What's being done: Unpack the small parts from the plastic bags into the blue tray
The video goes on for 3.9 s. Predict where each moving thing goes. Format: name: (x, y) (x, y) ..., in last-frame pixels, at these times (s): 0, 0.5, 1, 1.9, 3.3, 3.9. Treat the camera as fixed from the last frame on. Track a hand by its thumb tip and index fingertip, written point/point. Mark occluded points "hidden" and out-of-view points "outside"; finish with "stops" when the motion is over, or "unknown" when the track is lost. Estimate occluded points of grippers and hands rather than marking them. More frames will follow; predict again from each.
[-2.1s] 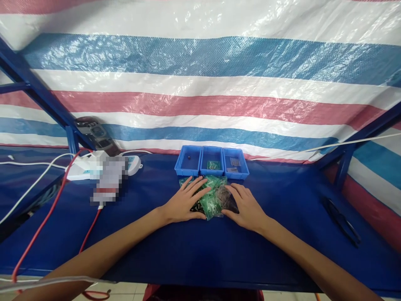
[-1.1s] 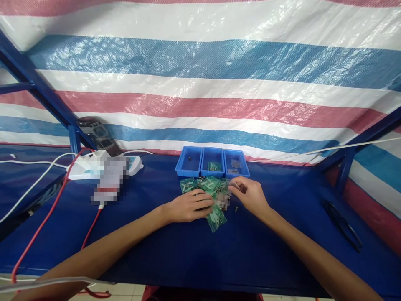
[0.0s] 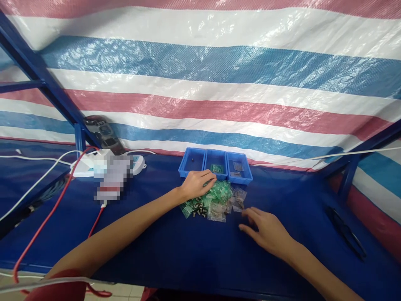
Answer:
small black component: (243, 216) (219, 179) (222, 174) (225, 179) (220, 178) (219, 180)
right hand: (242, 223)/(241, 218) (221, 182)/(221, 182) (223, 177)/(222, 175) (227, 179)/(226, 179) (220, 179)/(219, 177) (218, 181)/(218, 180)

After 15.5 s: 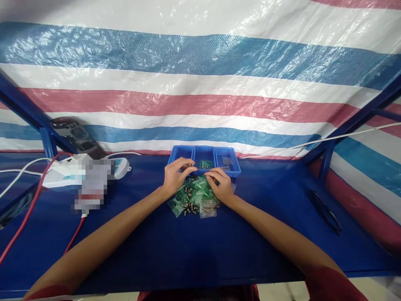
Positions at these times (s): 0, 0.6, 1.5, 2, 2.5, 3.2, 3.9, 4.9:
small black component: (195, 166) (182, 156) hidden hidden hidden hidden hidden hidden
small black component: hidden hidden hidden hidden (191, 190) (204, 173) (204, 177) (204, 176)
left hand: (196, 167)/(194, 165) (184, 156)/(182, 156) (193, 191)/(188, 189) (189, 197)/(184, 198) (189, 193)/(184, 195) (200, 175)/(203, 172) (200, 181)/(203, 177) (201, 180)/(203, 176)

